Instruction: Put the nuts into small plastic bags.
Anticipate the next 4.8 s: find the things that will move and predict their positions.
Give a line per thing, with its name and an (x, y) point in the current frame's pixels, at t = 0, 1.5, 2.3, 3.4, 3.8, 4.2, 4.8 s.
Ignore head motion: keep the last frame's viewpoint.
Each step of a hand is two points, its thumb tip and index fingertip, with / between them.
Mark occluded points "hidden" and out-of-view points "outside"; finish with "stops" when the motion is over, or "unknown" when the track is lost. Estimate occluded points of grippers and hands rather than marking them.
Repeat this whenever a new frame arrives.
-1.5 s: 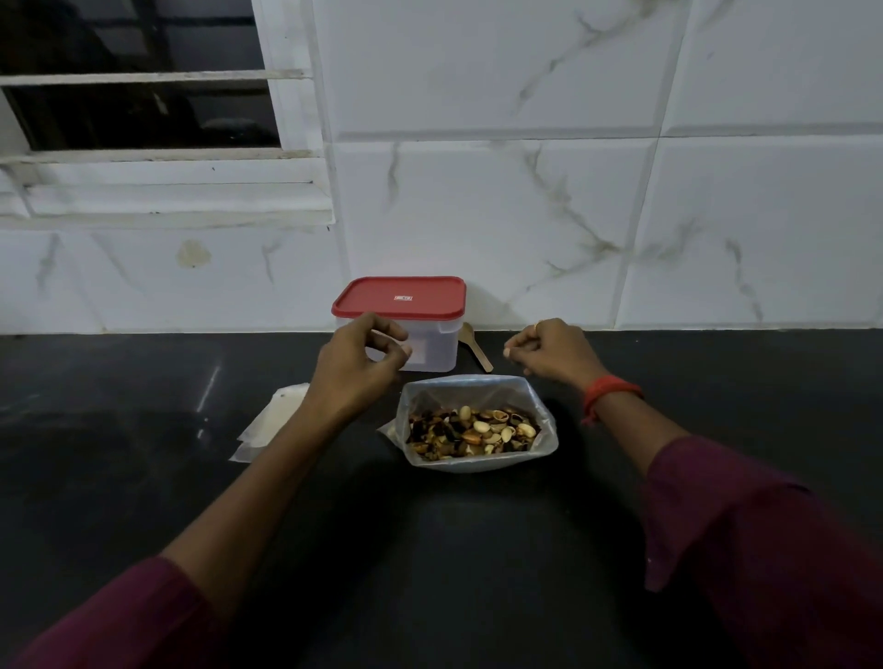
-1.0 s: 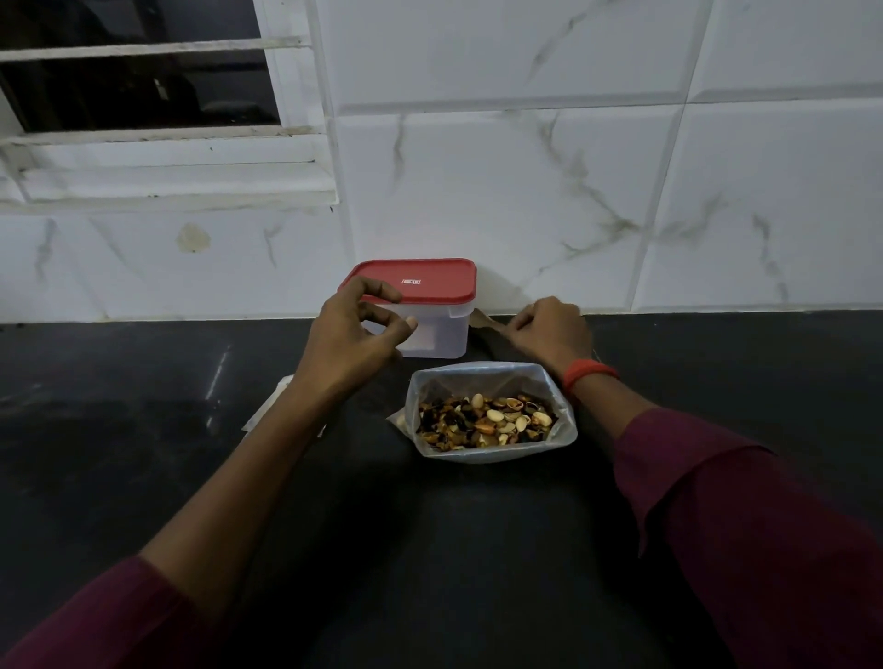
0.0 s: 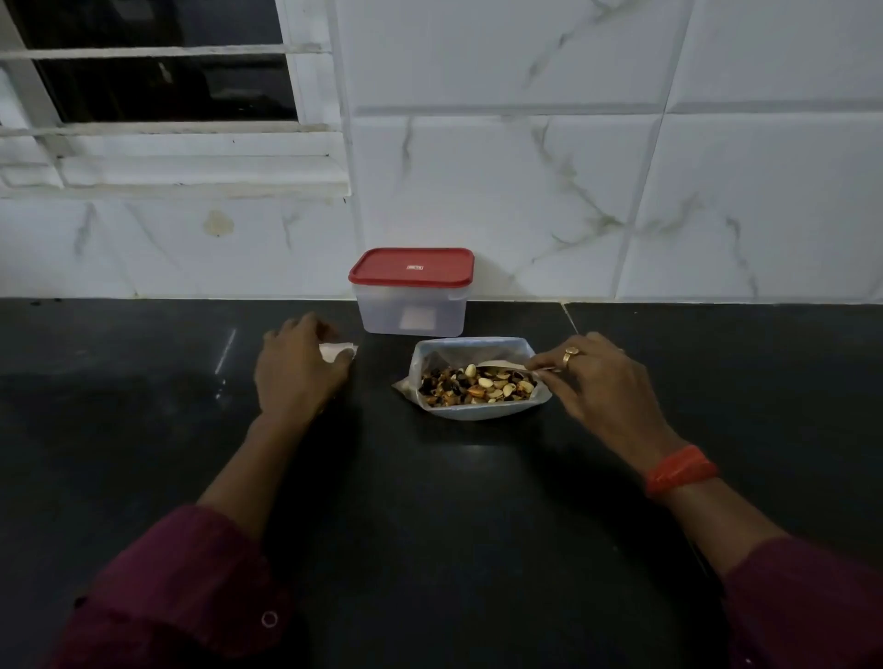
small wooden spoon: (519, 367) (505, 371) (498, 369) hidden hidden hidden hidden
small clear zip bag: (335, 353) (352, 374) (383, 336) (479, 391) (488, 391) (491, 383) (491, 375)
left hand: (352, 353)/(334, 335) (341, 362)/(333, 362) (373, 340)/(369, 321) (489, 368)/(468, 365) (476, 384)/(473, 389) (493, 381)/(484, 395) (445, 371)/(453, 336)
right hand: (540, 379)/(532, 360) (507, 395)/(508, 383) (504, 380)/(501, 367) (500, 389)/(499, 388) (516, 385)/(517, 385) (514, 391)/(500, 379) (530, 388)/(516, 393)

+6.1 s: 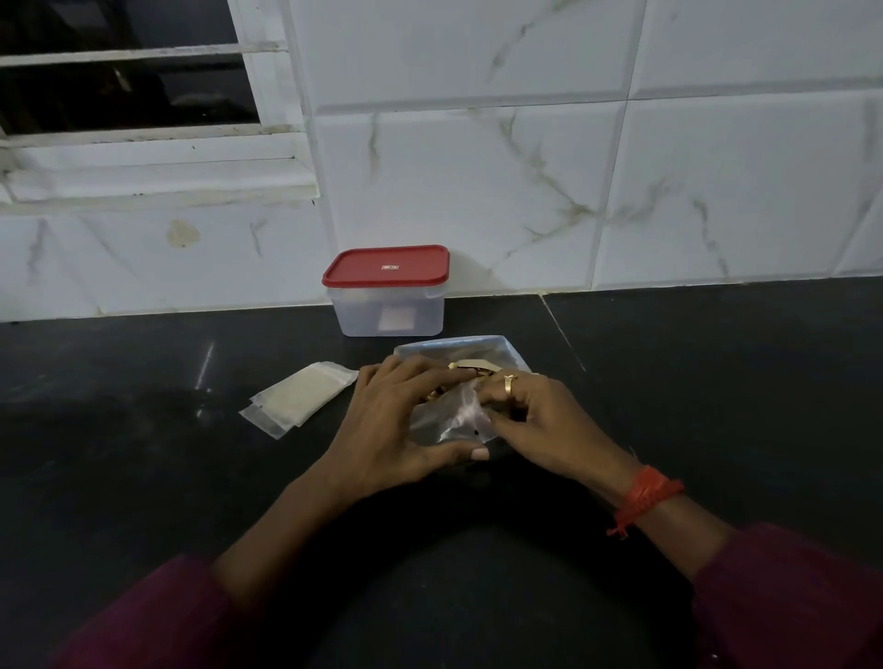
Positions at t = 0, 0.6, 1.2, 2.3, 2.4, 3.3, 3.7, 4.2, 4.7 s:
small wooden spoon: (486, 366) (497, 368) (494, 371) (504, 369) (505, 369) (510, 369) (508, 362) (446, 370) (452, 352)
small clear zip bag: (453, 418) (404, 404) (396, 403) (386, 391) (385, 391) (397, 405) (394, 409) (393, 414) (392, 404)
left hand: (480, 446)/(472, 369) (434, 430)/(426, 361) (416, 429)/(410, 357) (414, 402)/(413, 353) (414, 402)/(411, 352) (426, 418)/(398, 394) (432, 412)/(395, 399) (424, 402)/(393, 404) (415, 400)/(387, 400)
right hand: (474, 411)/(463, 407) (516, 385)/(510, 354) (499, 379)/(496, 354) (516, 363)/(508, 355) (518, 359)/(512, 353) (527, 359)/(521, 358) (533, 349)/(526, 351) (467, 370)/(463, 353) (481, 357)/(470, 323)

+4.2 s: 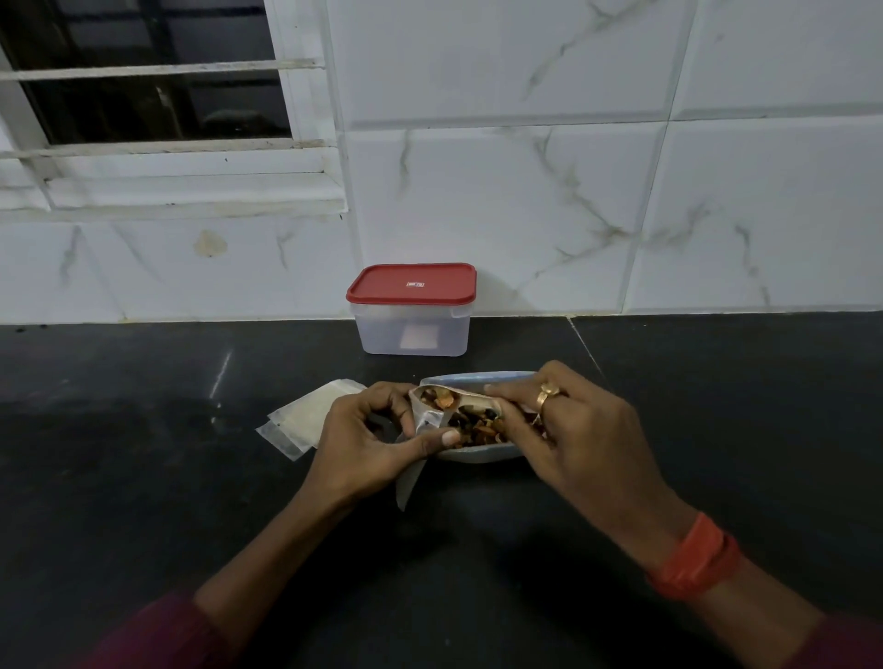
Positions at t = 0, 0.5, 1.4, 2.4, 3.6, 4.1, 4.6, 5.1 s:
small wooden spoon: (477, 400) (486, 381) (527, 402) (528, 411) (479, 399) (482, 395) (518, 372) (515, 399)
small clear zip bag: (418, 444) (417, 433) (409, 425) (423, 437) (418, 435) (424, 433) (407, 411) (410, 418)
left hand: (452, 433)/(418, 432) (442, 430)/(411, 427) (430, 410)/(405, 416) (447, 433)/(421, 424) (444, 422)/(415, 423) (444, 423)/(418, 424) (423, 406)/(397, 387) (424, 418)/(394, 397)
right hand: (501, 402)/(496, 381) (516, 388)/(505, 350) (540, 404)/(531, 384) (541, 402)/(534, 395) (500, 420)/(501, 356) (510, 413)/(523, 338) (544, 388)/(538, 362) (542, 416)/(525, 387)

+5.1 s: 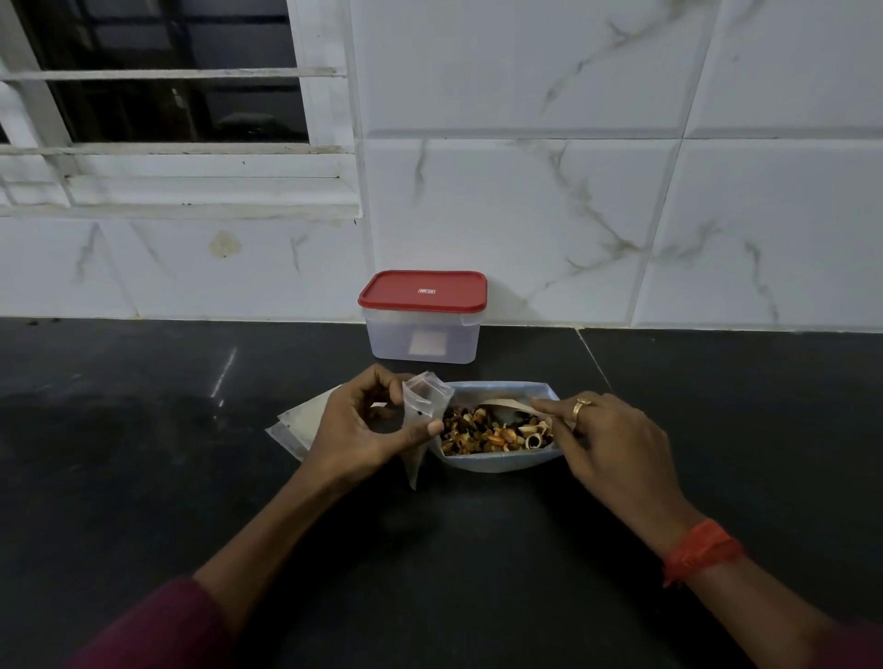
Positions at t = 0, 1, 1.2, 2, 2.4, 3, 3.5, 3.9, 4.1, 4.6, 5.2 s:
small wooden spoon: (524, 408) (518, 423) (520, 421) (522, 395) (489, 400) (488, 398) (528, 371) (518, 415) (529, 401) (522, 416) (549, 396)
left hand: (436, 424)/(405, 402) (454, 420)/(425, 405) (449, 421)/(425, 405) (455, 428)/(427, 410) (453, 422)/(424, 407) (449, 419)/(422, 404) (442, 406)/(414, 398) (435, 400)/(411, 397) stops
right hand: (551, 426)/(535, 397) (538, 421)/(522, 415) (545, 413)/(530, 414) (564, 395)/(553, 417) (514, 413)/(506, 365) (519, 423)/(528, 340) (565, 378)/(554, 358) (545, 417)/(531, 401) (558, 398)/(545, 387) (552, 410)/(534, 397) (572, 395)/(559, 378)

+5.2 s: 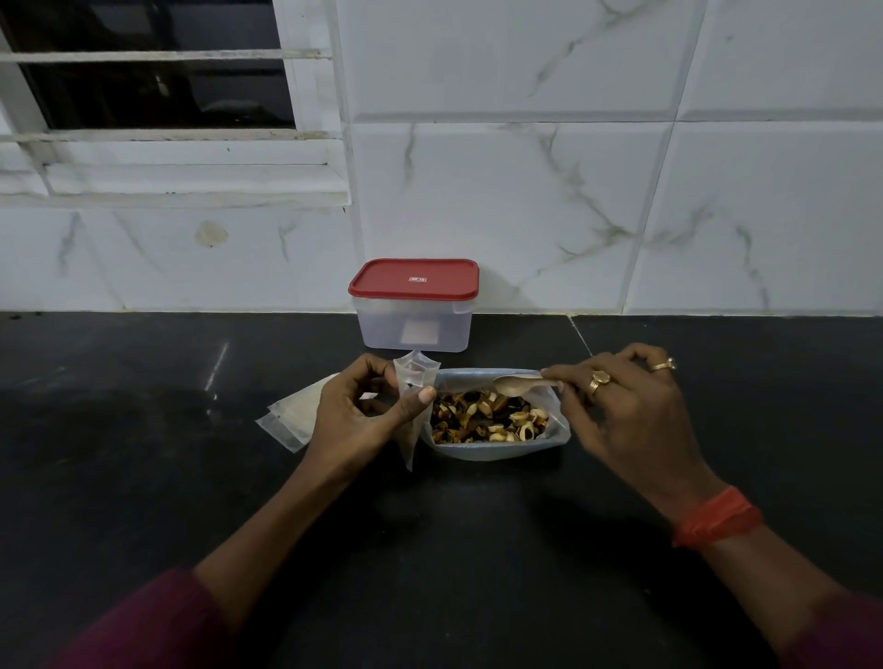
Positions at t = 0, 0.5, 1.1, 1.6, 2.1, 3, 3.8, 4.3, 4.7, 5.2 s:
small wooden spoon: (541, 382) (531, 396) (517, 402) (529, 403) (526, 404) (515, 408) (500, 367) (472, 391) (530, 390) hidden
small clear zip bag: (413, 407) (414, 409) (417, 414) (417, 413) (419, 415) (420, 416) (426, 418) (421, 417) (427, 412) (444, 421)
left hand: (427, 389)/(403, 385) (430, 392)/(407, 387) (437, 398)/(412, 391) (435, 397)/(412, 388) (445, 401)/(415, 390) (441, 401)/(415, 390) (444, 408)/(420, 389) (439, 402)/(416, 386) (447, 408)/(418, 381) (482, 442)/(448, 399)
right hand: (564, 381)/(551, 364) (546, 398)/(537, 386) (536, 403)/(523, 388) (553, 393)/(536, 388) (549, 396)/(533, 389) (545, 400)/(530, 402) (541, 371)/(525, 359) (503, 413)/(487, 374) (546, 386)/(537, 377) (472, 430)/(472, 401)

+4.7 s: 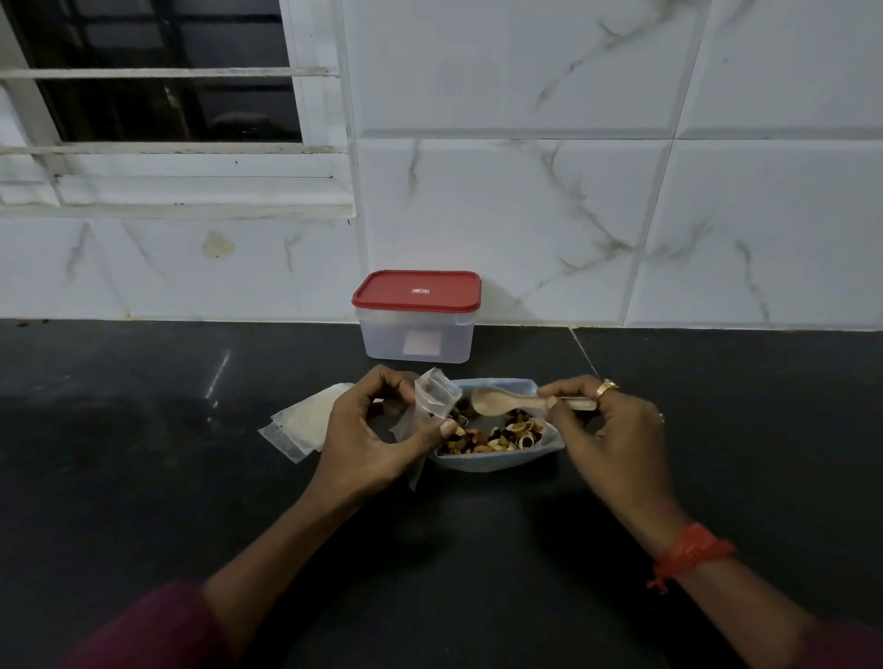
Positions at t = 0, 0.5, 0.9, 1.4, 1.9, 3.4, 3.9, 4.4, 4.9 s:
small wooden spoon: (531, 403) hidden hidden hidden hidden hidden (497, 418) stops
small clear zip bag: (429, 423) (446, 433) (479, 458) (473, 433) (466, 435) (487, 469) (504, 478) (505, 484) (487, 470)
left hand: (449, 420)/(420, 393) (483, 454)/(450, 411) (475, 442)/(459, 393) (487, 472)/(482, 445) (483, 474)/(479, 432) (463, 427)/(466, 419) (476, 440)/(479, 431) (486, 444)/(487, 435) (469, 427)/(465, 428)
right hand: (547, 399)/(538, 390) (474, 442)/(474, 414) (504, 431)/(506, 392) (492, 437)/(493, 400) (484, 451)/(488, 421) (497, 442)/(498, 430) (488, 444)/(493, 430) (491, 450)/(493, 445) (498, 442)/(502, 437)

